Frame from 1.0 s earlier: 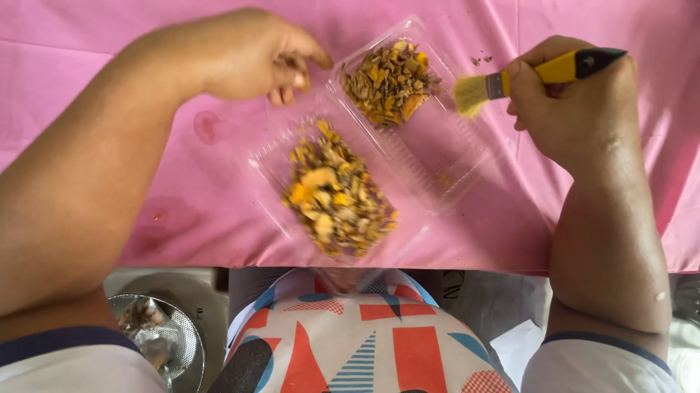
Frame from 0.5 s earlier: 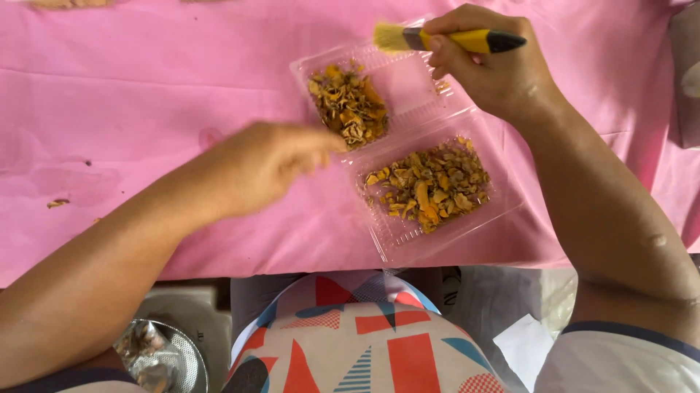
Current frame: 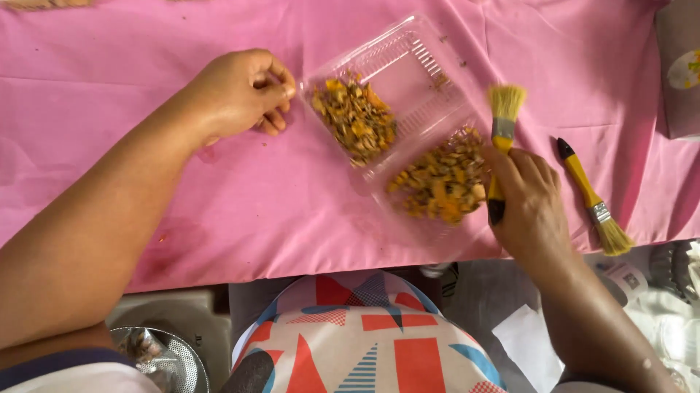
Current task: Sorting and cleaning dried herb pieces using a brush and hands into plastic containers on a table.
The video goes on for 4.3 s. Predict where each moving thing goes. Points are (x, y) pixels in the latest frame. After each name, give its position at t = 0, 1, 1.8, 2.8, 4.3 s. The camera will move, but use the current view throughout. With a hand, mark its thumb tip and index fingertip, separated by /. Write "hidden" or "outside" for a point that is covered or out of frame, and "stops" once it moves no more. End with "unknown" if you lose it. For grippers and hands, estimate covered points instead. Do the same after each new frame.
clear plastic clamshell container with dried herbs: (416, 142) (406, 116) stops
yellow paintbrush with black handle tip: (501, 153) (402, 99) (389, 80) (389, 125) (472, 129)
left hand: (289, 93)/(294, 99) (307, 112)/(304, 112) (303, 108)/(300, 111) (304, 104)/(303, 109) (303, 111)/(304, 107)
right hand: (490, 181)/(484, 149) (402, 117)/(379, 85) (380, 99)/(364, 81) (385, 139)/(349, 127) (483, 151)/(463, 130)

